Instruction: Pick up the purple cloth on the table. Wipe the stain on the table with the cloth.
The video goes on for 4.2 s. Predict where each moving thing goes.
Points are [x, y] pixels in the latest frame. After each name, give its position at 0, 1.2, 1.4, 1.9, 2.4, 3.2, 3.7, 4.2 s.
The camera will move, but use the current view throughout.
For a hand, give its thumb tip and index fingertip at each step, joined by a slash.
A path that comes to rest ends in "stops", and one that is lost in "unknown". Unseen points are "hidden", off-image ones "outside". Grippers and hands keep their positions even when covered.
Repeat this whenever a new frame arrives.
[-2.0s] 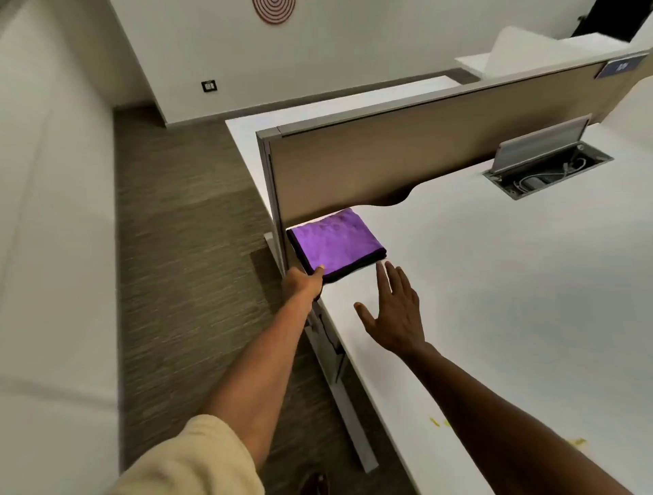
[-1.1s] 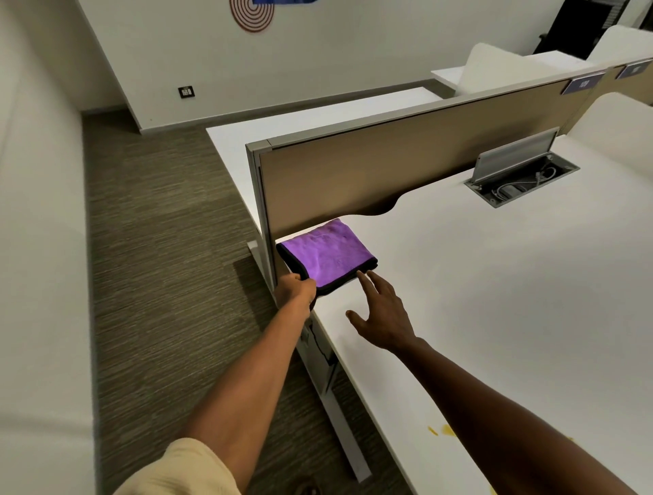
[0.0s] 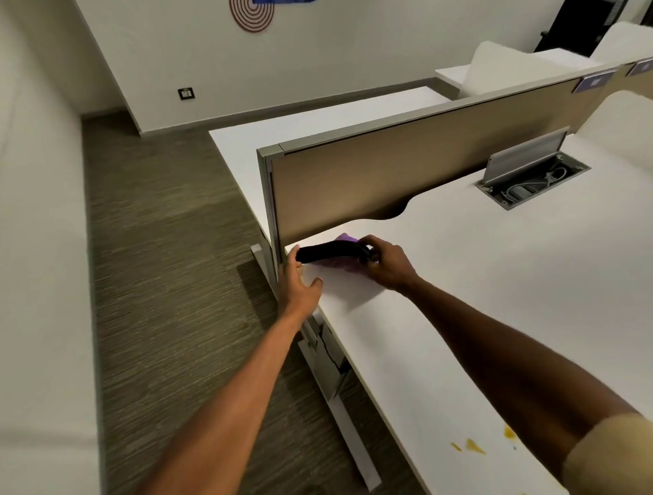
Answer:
purple cloth with black trim: [338, 252] [559, 336] [607, 346] outside [632, 412] [642, 438] [640, 437] [632, 423]
left hand: [320, 281]/[300, 250] [498, 308]/[517, 300] [537, 318]/[553, 315] [606, 344]/[614, 334] [560, 406]/[562, 397] [484, 367]/[471, 340] [475, 370]/[470, 341] [474, 369]/[470, 341]
right hand: [363, 261]/[357, 249] [606, 334]/[607, 325] outside outside outside [634, 466]/[632, 422] [622, 465]/[627, 419] [602, 437]/[629, 404]

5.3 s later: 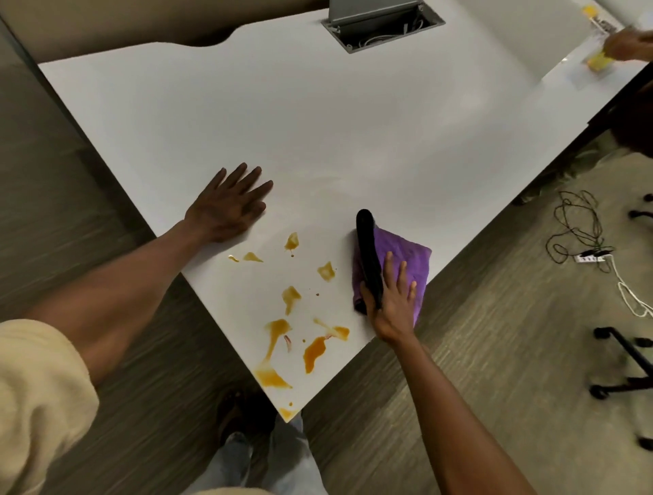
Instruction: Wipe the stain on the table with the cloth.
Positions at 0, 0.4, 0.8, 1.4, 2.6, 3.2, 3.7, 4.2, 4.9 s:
purple cloth with black trim: [392, 264] [391, 258] [389, 264] [381, 276] [365, 291] [356, 286] [357, 287] [357, 280] [352, 295]
right hand: [364, 290]/[384, 258] [360, 280]/[388, 250] [362, 282]/[391, 253] [350, 303]/[376, 268] [353, 343]/[345, 301] [331, 319]/[327, 285] [337, 336]/[336, 284] [329, 300]/[337, 266] [321, 325]/[323, 284]

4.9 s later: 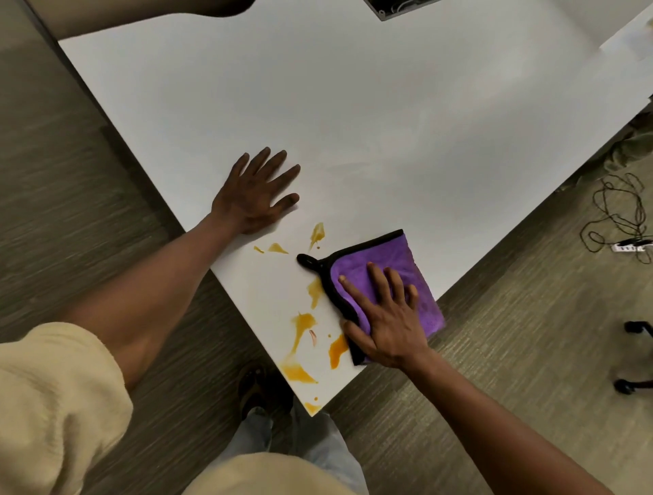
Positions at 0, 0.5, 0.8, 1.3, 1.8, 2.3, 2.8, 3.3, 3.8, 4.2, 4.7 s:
purple cloth with black trim: [380, 290] [380, 289] [392, 288] [389, 288] [401, 282] [414, 292] [421, 291] [413, 291] [380, 276] [401, 250] [374, 263]
right hand: [347, 319]/[349, 277] [329, 275]/[360, 251] [339, 263]/[365, 244] [340, 277]/[361, 247] [361, 263]/[378, 239] [376, 284]/[398, 258] [402, 284]/[408, 274] [373, 288]/[395, 262] [335, 289]/[341, 248] [358, 238]/[375, 211] [342, 269]/[339, 238]

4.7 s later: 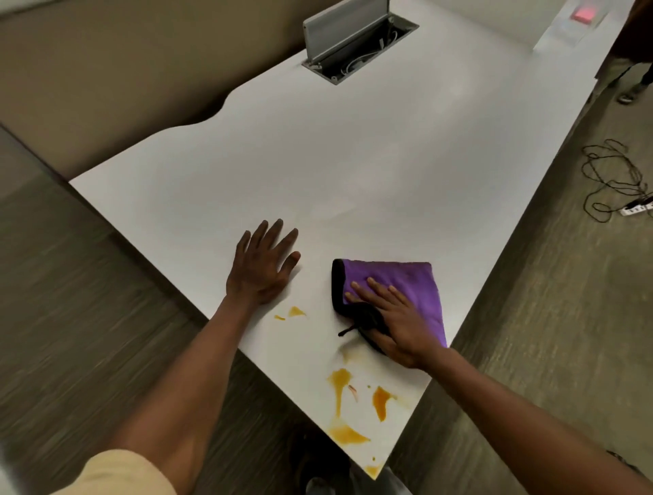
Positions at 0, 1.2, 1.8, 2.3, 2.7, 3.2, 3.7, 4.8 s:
purple cloth with black trim: [390, 302] [331, 295] [307, 298] [323, 292] [402, 324] [394, 352] [402, 366] [386, 346]
left hand: [292, 254]/[291, 230] [260, 251]/[260, 227] [244, 265]/[245, 238] [246, 267]/[245, 239] [282, 292]/[273, 259] [285, 297]/[275, 263] stops
right hand: [361, 317]/[350, 286] [313, 323]/[293, 295] [276, 335]/[261, 303] [288, 322]/[275, 292] [380, 352]/[360, 325] [373, 376]/[351, 347] [386, 405]/[361, 375] [345, 375]/[334, 335]

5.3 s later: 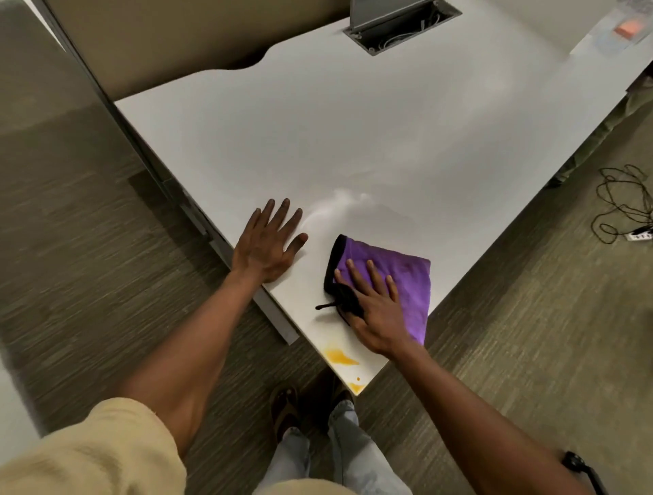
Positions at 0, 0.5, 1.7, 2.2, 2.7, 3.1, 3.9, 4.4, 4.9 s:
purple cloth with black trim: [381, 286] [411, 290] [404, 311] [393, 315] [395, 319] [391, 334] [416, 319] [424, 325] [428, 346]
left hand: [303, 236]/[297, 209] [304, 242]/[303, 214] [299, 235]/[300, 211] [300, 243]/[301, 216] [298, 244]/[298, 217] [305, 252]/[307, 221] [339, 282]/[341, 251] stops
right hand: [344, 305]/[340, 271] [383, 316]/[372, 284] [381, 334]/[367, 302] [376, 343]/[360, 313] [377, 340]/[374, 304] [367, 364]/[357, 328] [391, 334]/[397, 304] [416, 334]/[427, 305] [405, 354]/[401, 341]

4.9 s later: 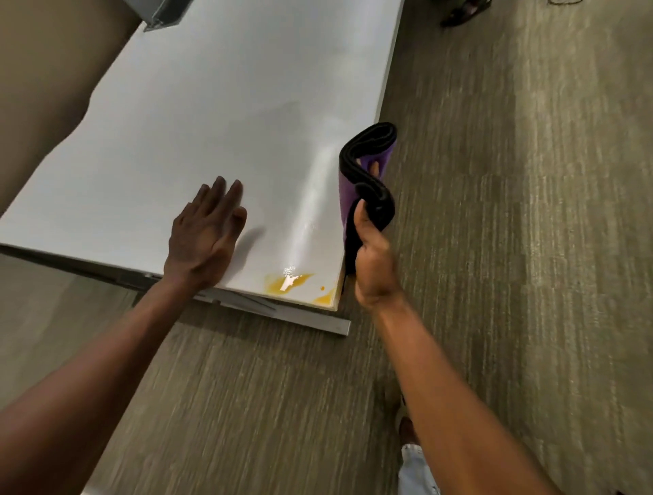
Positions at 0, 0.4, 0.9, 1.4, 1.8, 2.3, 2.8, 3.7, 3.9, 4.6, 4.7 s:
purple cloth with black trim: [365, 184] [361, 201] [355, 266] [366, 306] [335, 317] [333, 270] [332, 241] [324, 253] [334, 235] [324, 262] [329, 252]
right hand: [352, 216]/[329, 203] [352, 217]/[340, 208] [371, 235]/[334, 227] [431, 275]/[366, 264] [357, 269]/[320, 281] [340, 247]/[340, 227] [329, 242]/[331, 206] [300, 277]/[338, 226] [311, 254]/[345, 206] [306, 276]/[337, 220] [306, 266]/[338, 210]

